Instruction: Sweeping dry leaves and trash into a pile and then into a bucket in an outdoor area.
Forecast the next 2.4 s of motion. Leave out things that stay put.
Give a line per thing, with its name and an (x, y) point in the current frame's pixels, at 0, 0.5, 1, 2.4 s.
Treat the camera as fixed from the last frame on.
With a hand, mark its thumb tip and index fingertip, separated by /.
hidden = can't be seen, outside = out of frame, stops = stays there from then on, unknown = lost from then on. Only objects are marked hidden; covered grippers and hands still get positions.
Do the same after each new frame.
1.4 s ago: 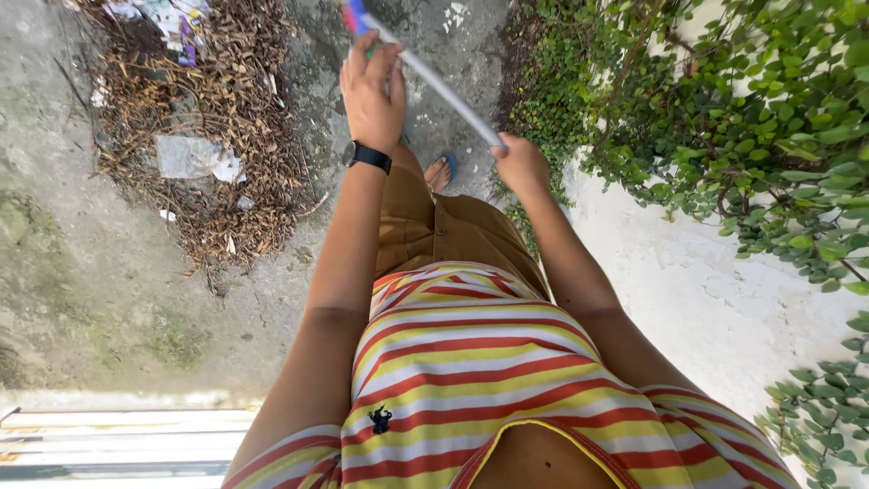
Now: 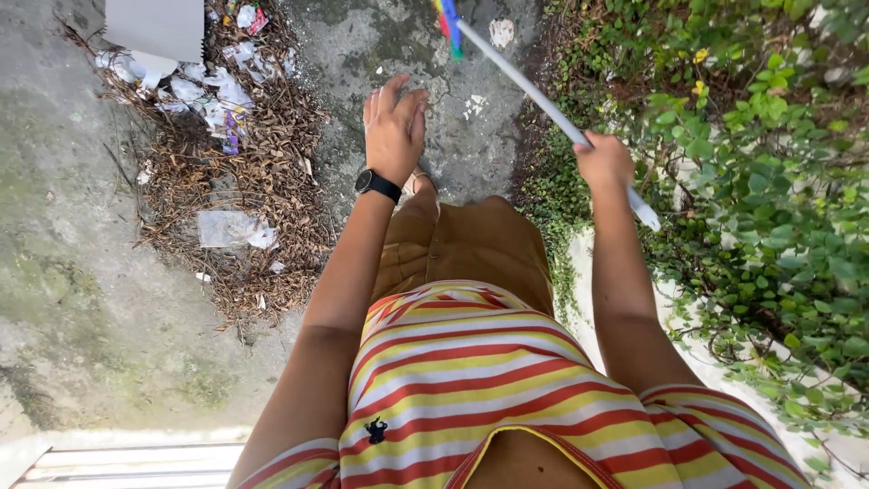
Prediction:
multicolored broom with white handle: (532, 92) (446, 77) (485, 27) outside
left hand: (419, 110)/(423, 98) (380, 121)/(392, 106) (397, 67)/(399, 54) outside
right hand: (576, 145)/(579, 138) (498, 136)/(500, 141) (532, 104)/(538, 95) outside

